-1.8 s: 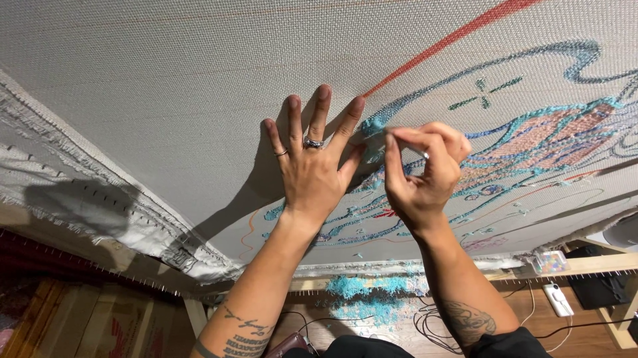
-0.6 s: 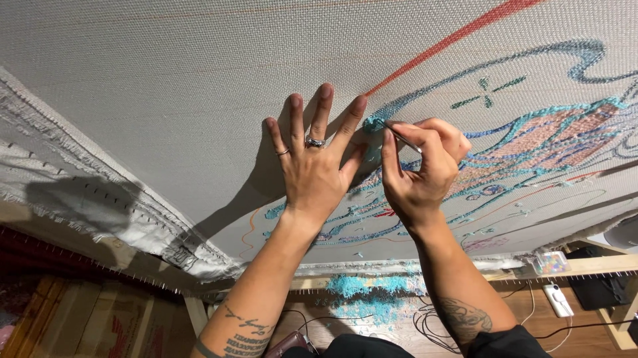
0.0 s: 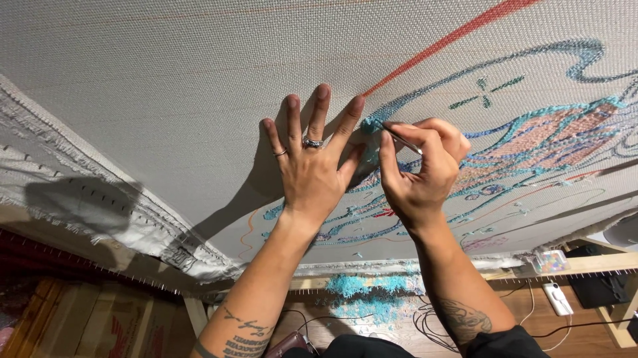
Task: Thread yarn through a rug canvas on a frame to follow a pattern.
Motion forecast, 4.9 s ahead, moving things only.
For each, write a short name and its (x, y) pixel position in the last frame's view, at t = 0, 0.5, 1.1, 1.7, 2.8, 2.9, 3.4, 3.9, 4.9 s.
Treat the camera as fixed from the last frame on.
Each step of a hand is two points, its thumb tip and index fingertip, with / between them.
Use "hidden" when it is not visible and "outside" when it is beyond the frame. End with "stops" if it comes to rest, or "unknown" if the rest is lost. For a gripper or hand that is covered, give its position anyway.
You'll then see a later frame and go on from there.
metal tweezers: (403, 140) (407, 157) (408, 145) (392, 161) (385, 161) (396, 156) (390, 161) (403, 143) (403, 149)
right hand: (385, 129)/(390, 128) (389, 147)/(393, 145) (389, 137)/(394, 127) (376, 149)/(380, 149) (369, 148)/(376, 149) (382, 141)/(385, 136) (372, 147)/(377, 146) (387, 133)/(389, 131) (381, 142)/(391, 134)

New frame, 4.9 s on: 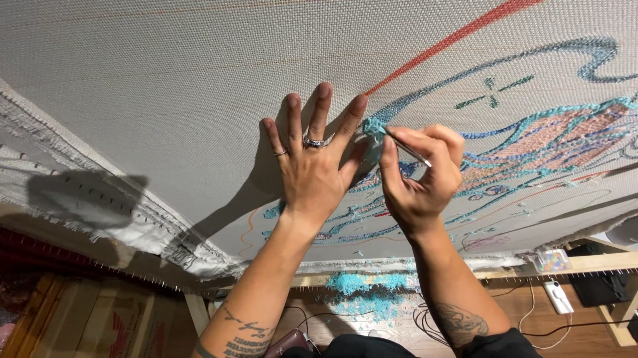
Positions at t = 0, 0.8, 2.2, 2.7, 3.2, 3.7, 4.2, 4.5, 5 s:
metal tweezers: (408, 148) (432, 159) (419, 154) (399, 154) (437, 155) (412, 150) (396, 147) (419, 154) (420, 156)
left hand: (373, 145)/(362, 103) (368, 145)/(361, 108) (381, 205)/(373, 188) (371, 177)/(367, 165) (367, 149)/(364, 118) stops
right hand: (386, 141)/(396, 133) (406, 159)/(415, 147) (400, 145)/(406, 143) (380, 139)/(385, 137) (415, 139)/(426, 138) (394, 133)/(398, 134) (379, 131)/(384, 130) (398, 138)/(405, 136) (405, 139)/(409, 134)

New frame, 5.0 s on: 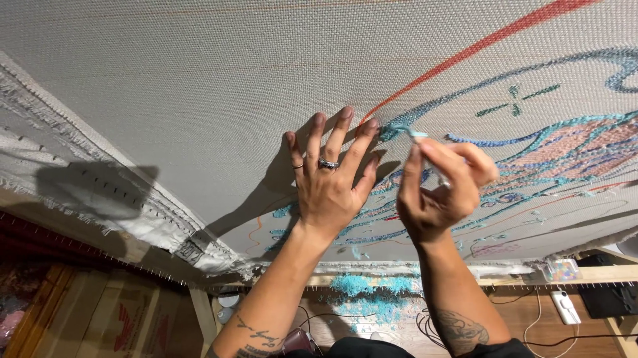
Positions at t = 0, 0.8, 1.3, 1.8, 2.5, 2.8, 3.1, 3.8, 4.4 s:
metal tweezers: (432, 163) (444, 165) (410, 155) (403, 156) (422, 157) (413, 141) (447, 138) (427, 139) (416, 143)
right hand: (417, 145)/(421, 140) (423, 146)/(431, 143) (397, 135)/(396, 136) (388, 137)/(392, 138) (402, 139)/(409, 138) (397, 131)/(401, 126) (423, 140)/(428, 135) (402, 135)/(410, 130) (402, 133)/(405, 130)

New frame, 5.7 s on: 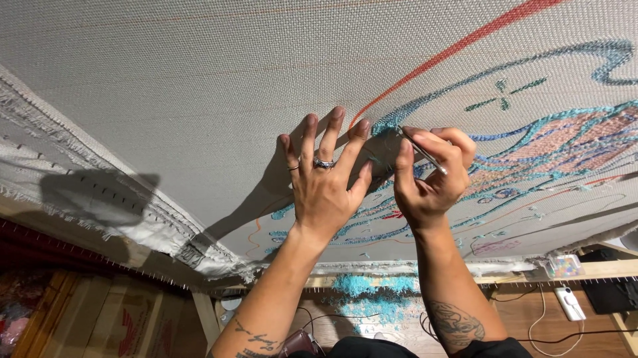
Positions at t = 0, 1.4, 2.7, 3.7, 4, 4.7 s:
metal tweezers: (423, 151) (454, 146) (415, 154) (452, 159) (412, 153) (424, 157)
left hand: (371, 160)/(369, 123) (375, 150)/(379, 114) stops
right hand: (405, 136)/(413, 137) (429, 142)/(447, 134) (397, 139)/(405, 135) (429, 139)/(437, 140) (395, 140)/(404, 138) (403, 143)/(411, 140)

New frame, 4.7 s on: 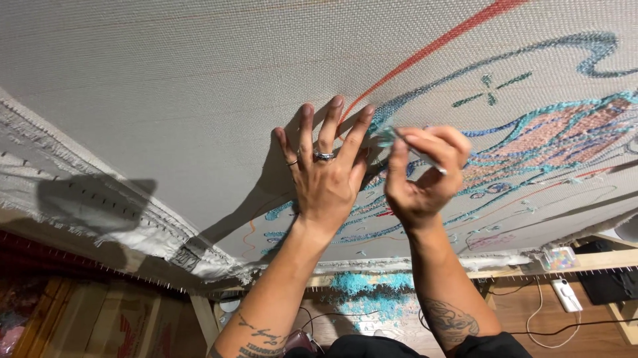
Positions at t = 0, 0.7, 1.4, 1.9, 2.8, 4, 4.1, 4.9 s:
metal tweezers: (421, 153) (422, 156) (429, 154) (433, 150) (411, 151) (422, 154) (450, 155) (418, 148)
right hand: (400, 139)/(407, 137) (401, 143)/(410, 137) (405, 138)/(414, 137) (411, 133)/(416, 125) (388, 138)/(398, 133) (405, 139)/(408, 136) (431, 137)/(440, 132) (397, 134)/(404, 128)

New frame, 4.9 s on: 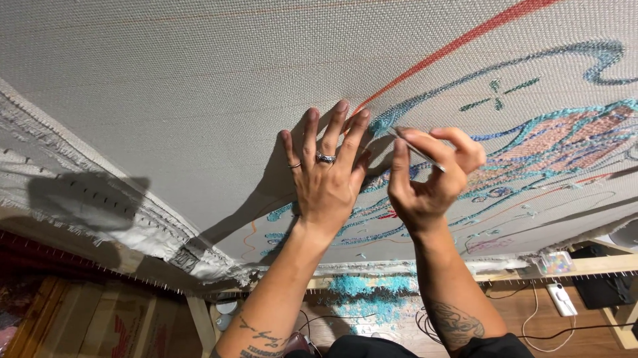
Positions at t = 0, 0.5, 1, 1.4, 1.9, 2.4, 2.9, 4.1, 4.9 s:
metal tweezers: (419, 151) (444, 162) (402, 148) (415, 153) (410, 156) (398, 146) (429, 165) (397, 154) (397, 155)
right hand: (398, 137)/(405, 131) (416, 141)/(428, 138) (387, 133)/(391, 131) (393, 139)/(402, 132) (392, 140)/(395, 136) (382, 136)/(390, 130) (406, 145)/(414, 143) (382, 141)/(385, 134) (383, 140)/(386, 135)

